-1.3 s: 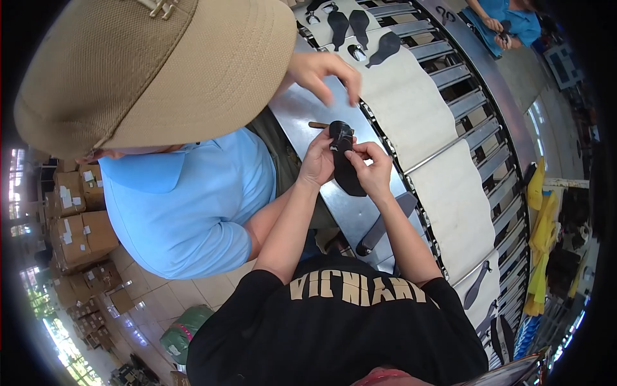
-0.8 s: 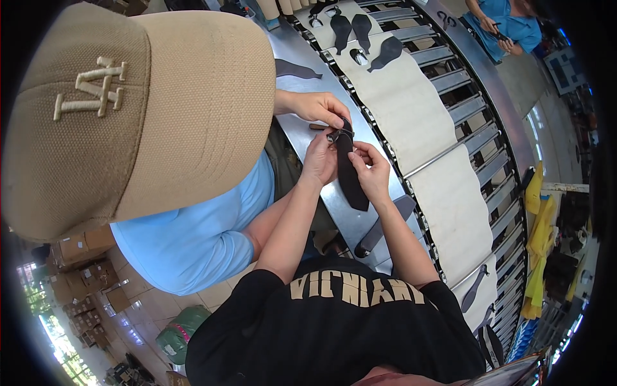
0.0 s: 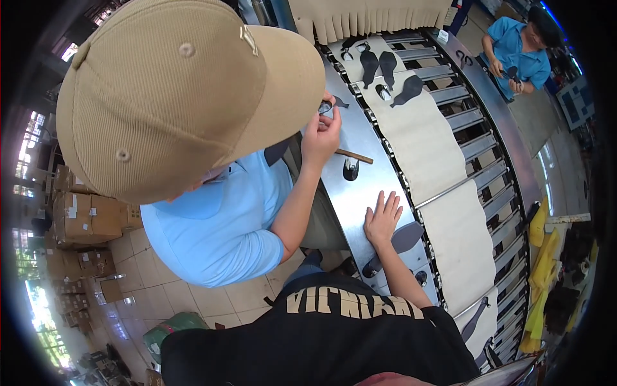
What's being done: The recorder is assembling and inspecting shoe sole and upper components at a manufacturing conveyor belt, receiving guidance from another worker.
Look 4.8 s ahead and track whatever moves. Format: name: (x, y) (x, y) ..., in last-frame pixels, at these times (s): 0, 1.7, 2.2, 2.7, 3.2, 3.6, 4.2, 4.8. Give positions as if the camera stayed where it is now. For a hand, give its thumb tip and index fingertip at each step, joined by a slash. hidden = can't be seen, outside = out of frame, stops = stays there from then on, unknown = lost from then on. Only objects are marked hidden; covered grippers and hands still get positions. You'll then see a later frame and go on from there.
black heeled shoe sole: (511, 74) (511, 74) (511, 74) (511, 74) (453, 187) (460, 208) (426, 260) (396, 294)
left hand: (264, 315)/(263, 312) (271, 319)/(272, 316) (269, 308)/(270, 305) (261, 293)/(263, 290) (258, 299)/(260, 295) (276, 298)/(278, 293) (395, 197)/(390, 166) (351, 237)/(354, 213)
right hand: (370, 210)/(385, 193) (369, 208)/(384, 191) (368, 208)/(383, 191) (361, 204)/(376, 187) (439, 188)/(452, 181) (451, 206)/(455, 204) (409, 258)/(405, 245) (391, 237)/(386, 224)

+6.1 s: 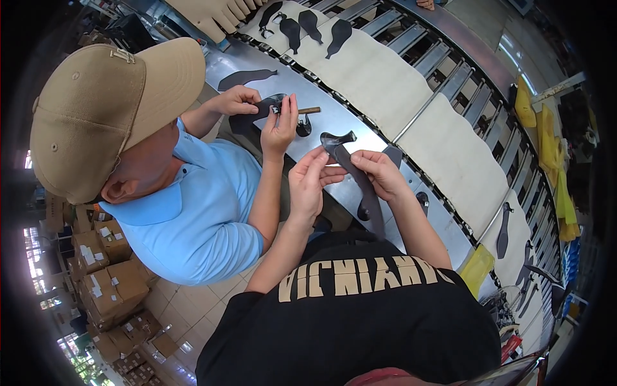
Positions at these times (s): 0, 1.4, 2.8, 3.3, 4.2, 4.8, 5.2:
black heeled shoe sole: (357, 180) (387, 195) (433, 25) (437, 20) (442, 23) (446, 28) outside
left hand: (326, 156)/(328, 145) (320, 168)/(308, 142) (398, 49)/(399, 41) (417, 28)/(420, 26) (424, 24)/(425, 20) (425, 27)/(425, 25) (414, 32)/(411, 32)
right hand: (354, 155)/(350, 159) (411, 137)/(414, 122) (409, 49)/(409, 37) (425, 30)/(425, 25) (431, 23)/(430, 18) (456, 43)/(445, 47) (456, 141)/(461, 137)

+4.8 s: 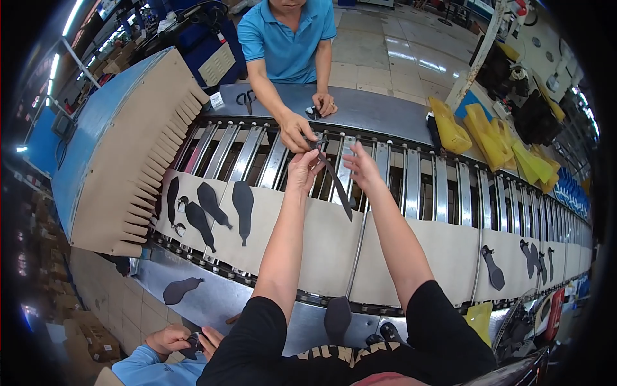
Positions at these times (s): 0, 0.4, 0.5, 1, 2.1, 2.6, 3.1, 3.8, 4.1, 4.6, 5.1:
black heeled shoe sole: (334, 179) (294, 40) stops
left hand: (314, 152)/(313, 145) (305, 175)/(302, 169) (300, 219)/(300, 211) (299, 316)/(297, 318) (299, 315)/(296, 318) (298, 315)/(295, 317) (298, 315)/(294, 319) (296, 315)/(294, 318) (297, 315)/(294, 319) (292, 315)/(289, 318) (291, 321)/(289, 316)
right hand: (356, 143)/(347, 149) (402, 245)/(406, 236) (413, 264)/(419, 253) (411, 277)/(421, 263) (413, 298)/(422, 284) (412, 298)/(420, 285) (412, 298)/(419, 286) (411, 297)/(417, 286) (411, 298)/(417, 287) (409, 297)/(415, 286) (407, 296)/(411, 287)

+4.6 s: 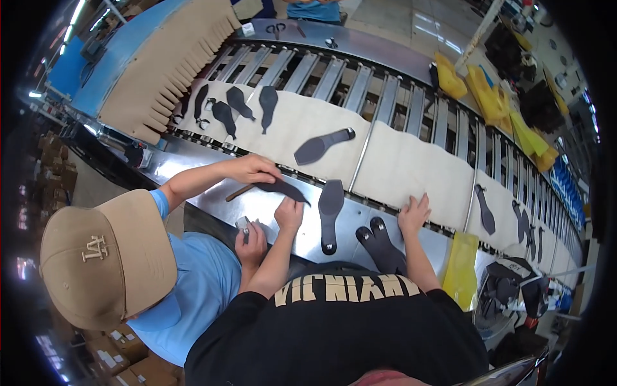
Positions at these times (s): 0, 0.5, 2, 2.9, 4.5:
black heeled shoe sole: (330, 214) (330, 214) (330, 214) (335, 215) (396, 271)
pair of black heeled soles: (382, 246) (382, 246) (401, 259) (414, 242) (414, 242)
flat black shoe sole: (280, 188) (280, 188) (319, 205) (330, 215) (372, 245)
small black shoe heel: (244, 227) (244, 227) (296, 205) (325, 215) (381, 258)
left hand: (300, 197)/(296, 203) (298, 205)/(296, 202) (303, 210)/(294, 195) (332, 223)/(325, 211) (314, 222)/(326, 221)
right hand: (407, 207)/(413, 198) (406, 203)/(409, 194) (396, 264)/(404, 258) (330, 209)/(344, 202) (481, 207)/(491, 204)

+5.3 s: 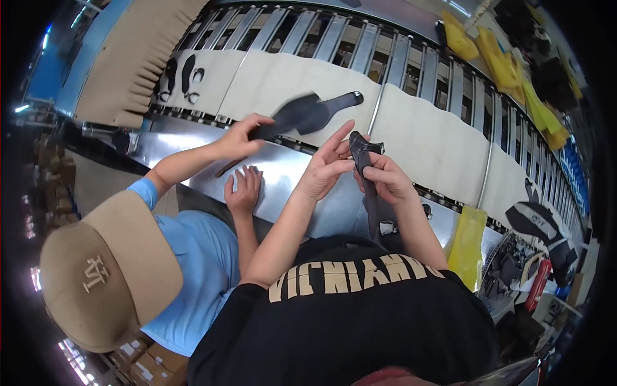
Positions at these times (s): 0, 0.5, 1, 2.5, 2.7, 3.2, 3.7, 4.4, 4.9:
black heeled shoe sole: (366, 179) (346, 194) (346, 196) (249, 218) (231, 228) (229, 226) (236, 230) (244, 223) (246, 220)
brown wooden stick: (226, 168) (226, 168) (226, 168) (226, 168) (219, 171) (264, 201) (249, 207) (245, 198) (245, 193)
left hand: (352, 163)/(352, 125) (335, 183)/(330, 144) (331, 183)/(319, 148) (260, 201)/(242, 183) (245, 214)/(228, 200) (244, 209)/(228, 190) (251, 215)/(237, 187) (256, 206)/(241, 182) (254, 198)/(240, 180)
right hand: (367, 168)/(356, 162) (344, 182)/(340, 168) (342, 177)/(343, 158) (247, 152)/(240, 147) (224, 165)/(219, 158) (265, 200)/(256, 186) (258, 214)/(250, 190) (255, 200)/(249, 187) (253, 196)/(248, 184)

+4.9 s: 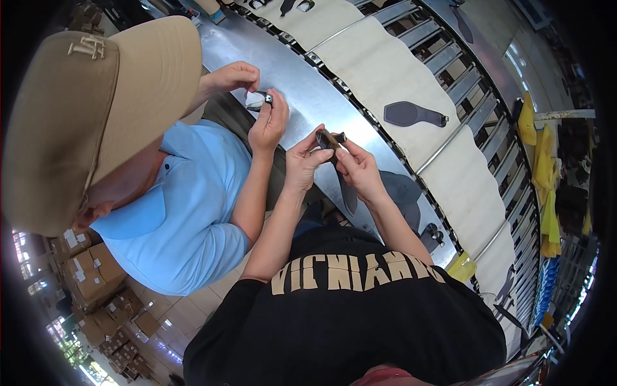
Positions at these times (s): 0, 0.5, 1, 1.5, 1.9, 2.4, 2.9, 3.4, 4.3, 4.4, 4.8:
black heeled shoe sole: (415, 115) (415, 115) (415, 115) (415, 115) (415, 115) (415, 115) (415, 115) (415, 115) (426, 118) stops
black heeled shoe sole: (342, 174) (352, 173) (387, 148) (379, 142) (382, 143) (373, 139) (312, 175) (354, 173) (451, 162) (451, 157) (428, 148)
brown wooden stick: (333, 143) (346, 138) (372, 144) (370, 137) (366, 133) (346, 133) (321, 116) (342, 123) stops
left hand: (330, 152)/(322, 125) (339, 150)/(332, 124) (341, 129)/(349, 105) (324, 110)/(360, 103) (316, 95)/(347, 115) (319, 97)/(340, 114) (274, 114)/(309, 134) (319, 102)/(346, 124) (426, 120)/(427, 113) (430, 122)/(430, 116) (430, 116)/(429, 127)
right hand: (337, 151)/(333, 135) (351, 144)/(343, 144) (378, 158)/(375, 151) (376, 149)/(376, 150) (368, 146)/(369, 147) (349, 146)/(358, 148) (332, 125)/(329, 116) (381, 165)/(368, 156) (449, 171)/(451, 165) (446, 166)/(450, 160) (428, 153)/(427, 143)

